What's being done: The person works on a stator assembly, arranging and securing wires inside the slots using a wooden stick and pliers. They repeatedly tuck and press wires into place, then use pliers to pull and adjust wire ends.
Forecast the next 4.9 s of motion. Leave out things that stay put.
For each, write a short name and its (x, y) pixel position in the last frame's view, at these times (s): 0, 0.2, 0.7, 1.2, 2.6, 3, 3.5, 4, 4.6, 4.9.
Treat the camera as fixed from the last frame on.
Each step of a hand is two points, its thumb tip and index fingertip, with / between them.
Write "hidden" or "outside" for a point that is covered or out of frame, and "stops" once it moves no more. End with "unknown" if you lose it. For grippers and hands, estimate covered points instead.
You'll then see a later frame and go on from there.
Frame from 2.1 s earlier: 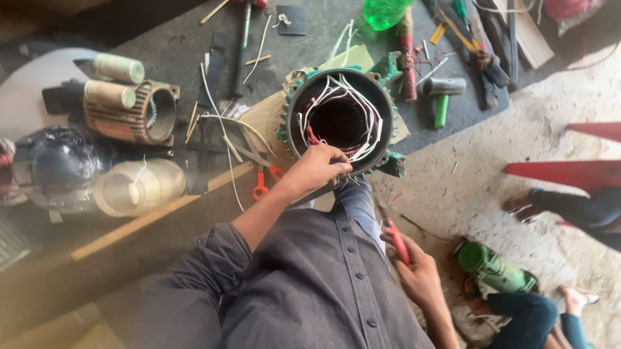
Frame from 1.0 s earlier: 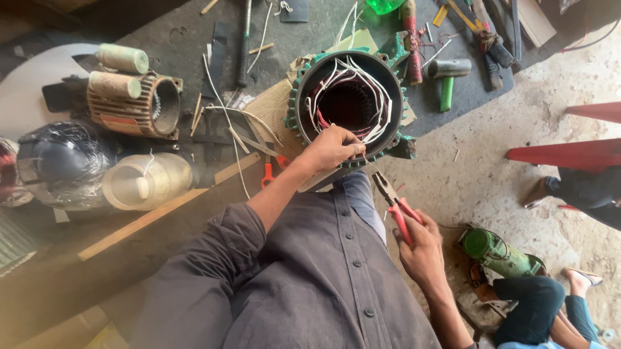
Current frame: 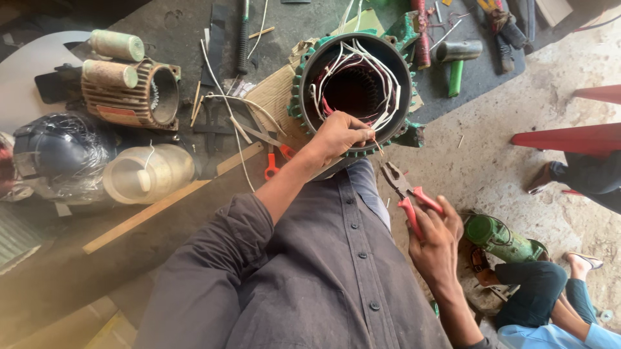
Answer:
red-handled pliers: (408, 196) (408, 182) (391, 182) (412, 185) (403, 177) (407, 198) (378, 180) (392, 156) stops
left hand: (373, 134)/(373, 137) (372, 135)/(372, 138) (372, 137)/(373, 137) (374, 136)/(374, 138) (376, 133)/(376, 135) (379, 141)/(382, 134) (387, 123)/(386, 115) (385, 127)/(384, 117) stops
right hand: (409, 223)/(407, 205) (415, 210)/(412, 194) (398, 206)/(394, 192) (421, 214)/(418, 198) (405, 201)/(402, 189) (410, 227)/(405, 220) (367, 207)/(369, 198) (379, 185)/(380, 179) (378, 176)/(384, 172) (378, 175)/(385, 168)

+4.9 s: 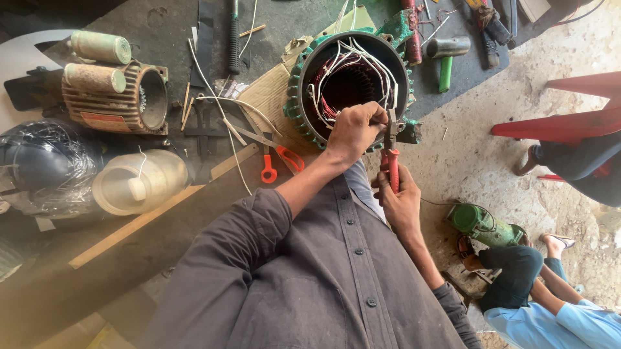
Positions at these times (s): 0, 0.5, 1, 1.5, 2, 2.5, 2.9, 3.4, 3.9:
red-handled pliers: (390, 151) (392, 154) (393, 150) (422, 145) (396, 160) (435, 159) (419, 134) (419, 136) (407, 164)
left hand: (383, 123)/(382, 120) (398, 129)/(395, 114) (413, 111)/(409, 114) (433, 99)/(423, 91) (256, 70)/(249, 63) (370, 130)/(361, 124) (372, 123)/(370, 122) (369, 127)/(358, 116) (370, 129)/(352, 128)
right hand: (379, 173)/(384, 165) (373, 180)/(388, 173) (380, 175)/(396, 168) (407, 171)/(424, 157) (393, 184)/(390, 177) (449, 178)/(442, 167) (456, 149)/(436, 142) (460, 151)/(438, 142) (427, 181)/(420, 171)

